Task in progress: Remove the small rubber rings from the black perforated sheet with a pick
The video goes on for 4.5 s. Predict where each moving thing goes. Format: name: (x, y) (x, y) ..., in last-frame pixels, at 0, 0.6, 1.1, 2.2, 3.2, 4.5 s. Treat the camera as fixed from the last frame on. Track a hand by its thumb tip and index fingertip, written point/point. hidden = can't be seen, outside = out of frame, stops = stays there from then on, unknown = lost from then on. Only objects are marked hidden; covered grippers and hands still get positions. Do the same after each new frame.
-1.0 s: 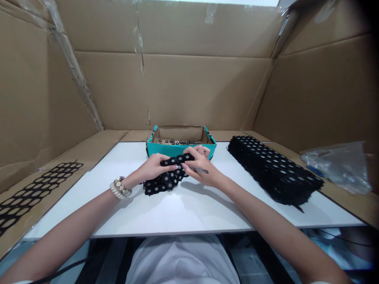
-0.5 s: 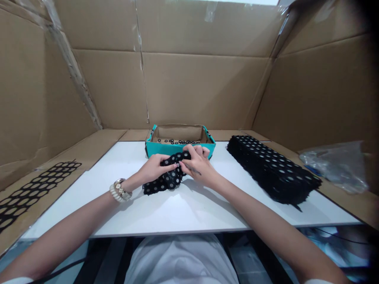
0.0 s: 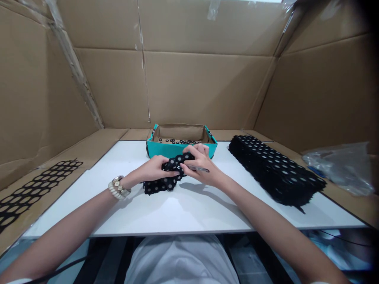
metal tweezer pick: (197, 168) (202, 158) (203, 159) (200, 161) (195, 164) (201, 165)
left hand: (179, 176)/(171, 174) (179, 168)/(179, 164) (179, 173)/(180, 160) (179, 176)/(183, 165) (182, 167)/(175, 156) (181, 170)/(180, 162)
right hand: (182, 164)/(188, 171) (187, 159)/(194, 172) (185, 160)/(194, 172) (186, 166)/(179, 157) (184, 165)/(182, 160) (187, 164)/(195, 159)

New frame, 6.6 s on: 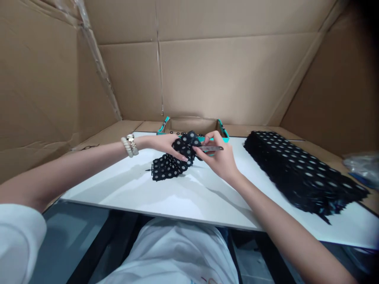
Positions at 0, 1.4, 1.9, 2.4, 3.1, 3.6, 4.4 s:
metal tweezer pick: (209, 148) (209, 142) (210, 142) (210, 142) (215, 136) (209, 141) (210, 140)
right hand: (195, 148)/(205, 145) (194, 145)/(202, 145) (194, 145)/(202, 145) (195, 144)/(203, 145) (199, 141)/(206, 140) (196, 144)/(204, 145) (199, 141)/(195, 143)

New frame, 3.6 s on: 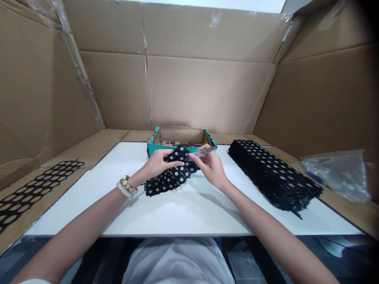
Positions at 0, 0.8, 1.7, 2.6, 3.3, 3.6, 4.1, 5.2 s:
metal tweezer pick: (203, 152) (204, 152) (205, 153) (204, 155) (203, 156) (202, 161) (201, 161) (203, 155)
left hand: (184, 163)/(177, 163) (184, 164)/(186, 142) (187, 180)/(188, 161) (187, 181)/(187, 162) (185, 172)/(183, 151) (185, 169)/(183, 151) (188, 167)/(184, 153) (182, 157)/(182, 157)
right hand: (191, 156)/(197, 157) (194, 153)/(189, 154) (195, 154)/(189, 159) (193, 164)/(196, 170) (191, 165)/(188, 166) (191, 164)/(184, 158) (192, 161)/(184, 158) (191, 159)/(190, 158)

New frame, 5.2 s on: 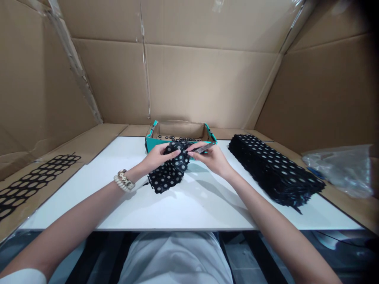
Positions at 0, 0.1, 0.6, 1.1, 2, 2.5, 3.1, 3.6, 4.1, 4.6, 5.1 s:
black perforated rubber sheet: (171, 169) (170, 169) (175, 166) (177, 173) (179, 174) (176, 175) stops
metal tweezer pick: (202, 148) (203, 147) (214, 140) (209, 150) (209, 155) (206, 159) (196, 161) (208, 161) (204, 160) (207, 160) (204, 161)
left hand: (179, 150)/(180, 151) (178, 147)/(179, 152) (183, 153)/(185, 146) (186, 162)/(189, 157) (186, 163)/(186, 160) (184, 161)/(179, 168) (184, 160)/(176, 168) (184, 167)/(171, 168) (185, 168)/(179, 170) (185, 171)/(177, 170) (186, 168)/(180, 167)
right hand: (189, 153)/(188, 152) (189, 153)/(189, 154) (199, 142)/(200, 141) (189, 153)/(195, 152) (190, 155)/(192, 159) (188, 156)/(191, 159) (185, 154)/(190, 160) (190, 152)/(192, 156) (188, 157)/(192, 169) stops

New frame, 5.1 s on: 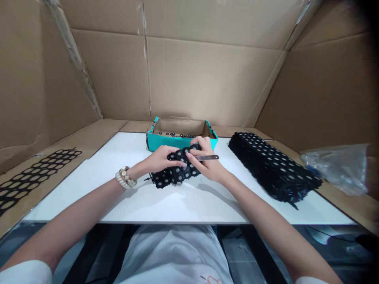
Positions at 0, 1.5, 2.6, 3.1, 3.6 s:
metal tweezer pick: (205, 158) (193, 153) (207, 145) stops
right hand: (189, 154)/(196, 164) (186, 150)/(192, 156) (191, 148)/(196, 151) stops

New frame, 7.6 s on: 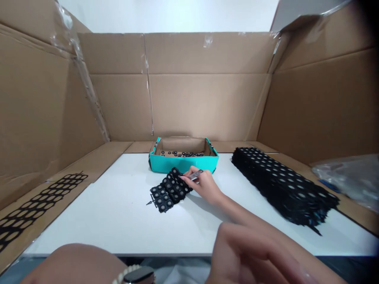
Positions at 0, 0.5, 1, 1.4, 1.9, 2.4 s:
black perforated rubber sheet: (171, 190) (171, 190) (180, 193) (173, 185) stops
metal tweezer pick: (193, 175) (193, 176) (199, 172) (205, 168) (203, 171) (208, 164)
right hand: (182, 176)/(186, 181) (183, 176)/(186, 180) (185, 173)/(189, 178) (189, 169)/(193, 172) (187, 173)/(191, 175) (193, 165)/(195, 168)

